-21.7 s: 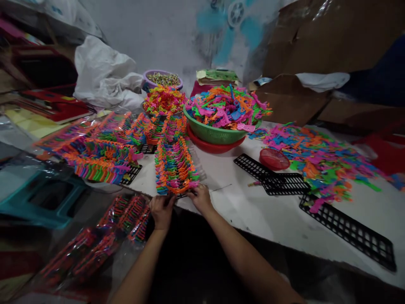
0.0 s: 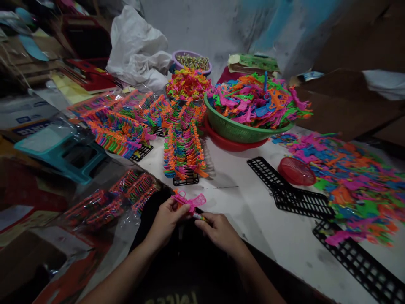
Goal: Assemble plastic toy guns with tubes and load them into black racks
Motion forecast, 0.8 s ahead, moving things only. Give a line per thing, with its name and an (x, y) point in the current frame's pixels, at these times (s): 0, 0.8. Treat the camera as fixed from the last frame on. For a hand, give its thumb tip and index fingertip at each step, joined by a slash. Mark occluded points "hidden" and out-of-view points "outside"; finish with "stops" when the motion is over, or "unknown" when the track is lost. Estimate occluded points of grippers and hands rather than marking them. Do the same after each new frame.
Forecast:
left hand: (191, 204)/(188, 203) (191, 210)/(189, 215)

